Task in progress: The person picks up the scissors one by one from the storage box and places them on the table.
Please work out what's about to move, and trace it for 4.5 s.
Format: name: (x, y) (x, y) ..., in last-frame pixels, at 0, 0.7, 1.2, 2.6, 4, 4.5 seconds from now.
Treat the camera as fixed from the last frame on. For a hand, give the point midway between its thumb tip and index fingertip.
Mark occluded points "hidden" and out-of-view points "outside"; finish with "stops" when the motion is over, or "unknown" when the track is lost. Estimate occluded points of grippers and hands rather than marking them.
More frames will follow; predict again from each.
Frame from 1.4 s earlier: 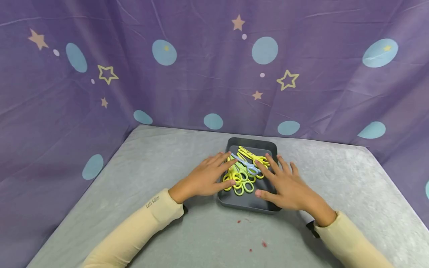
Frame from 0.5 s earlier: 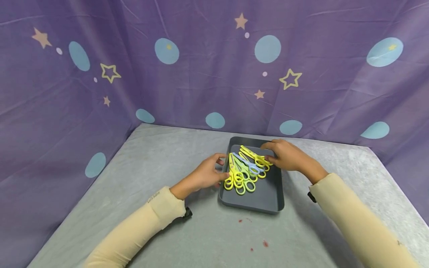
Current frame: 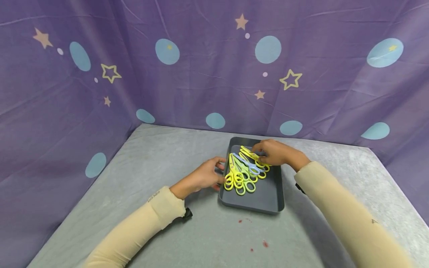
yellow scissors: (255, 156) (255, 155) (255, 153) (279, 140) (293, 153) (293, 153)
right hand: (250, 156) (250, 160) (249, 159) (275, 148) (288, 159) (286, 155)

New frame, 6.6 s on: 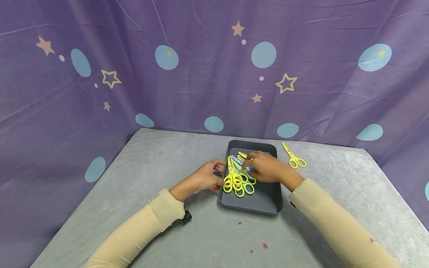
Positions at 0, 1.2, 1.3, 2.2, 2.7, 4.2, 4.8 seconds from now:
light blue scissors: (242, 164) (243, 161) (243, 160) (265, 149) (278, 147) (311, 152) (306, 156)
right hand: (240, 171) (242, 171) (243, 170) (260, 158) (273, 156) (304, 159) (301, 162)

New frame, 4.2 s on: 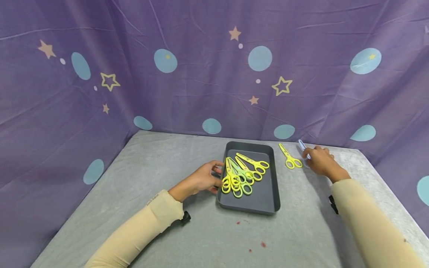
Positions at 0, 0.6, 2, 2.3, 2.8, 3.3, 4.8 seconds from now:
right hand: (300, 160) (298, 163) (284, 158) (275, 156) (262, 158) (251, 160) (249, 167)

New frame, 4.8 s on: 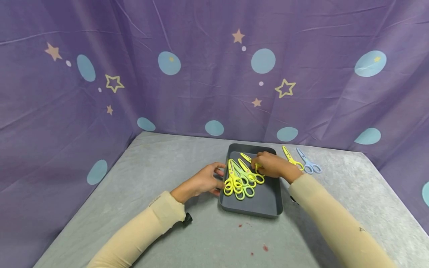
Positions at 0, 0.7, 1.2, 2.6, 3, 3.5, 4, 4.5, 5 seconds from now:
yellow scissors: (255, 162) (256, 161) (259, 156) (293, 148) (305, 150) (319, 154) (326, 159) (326, 161) (325, 163)
right hand: (251, 169) (251, 167) (256, 162) (287, 156) (298, 158) (311, 161) (318, 165) (318, 167) (316, 169)

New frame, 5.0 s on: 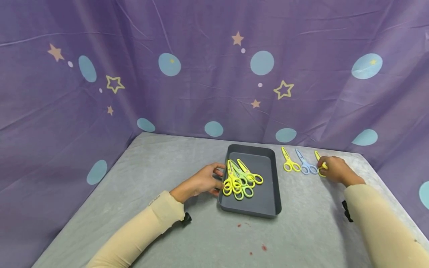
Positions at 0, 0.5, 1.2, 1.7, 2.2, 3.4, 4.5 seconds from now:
right hand: (315, 169) (313, 170) (310, 166) (297, 162) (279, 159) (248, 169) (239, 181)

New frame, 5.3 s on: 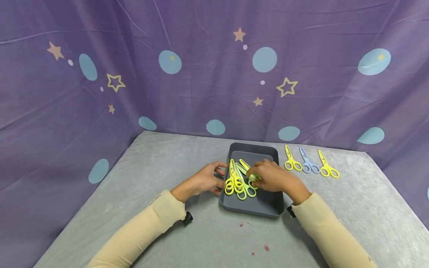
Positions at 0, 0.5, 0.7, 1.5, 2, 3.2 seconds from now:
light green scissors: (249, 175) (250, 174) (250, 174) (253, 170) (259, 162) (294, 145)
right hand: (245, 182) (247, 182) (248, 182) (250, 178) (257, 170) (290, 154)

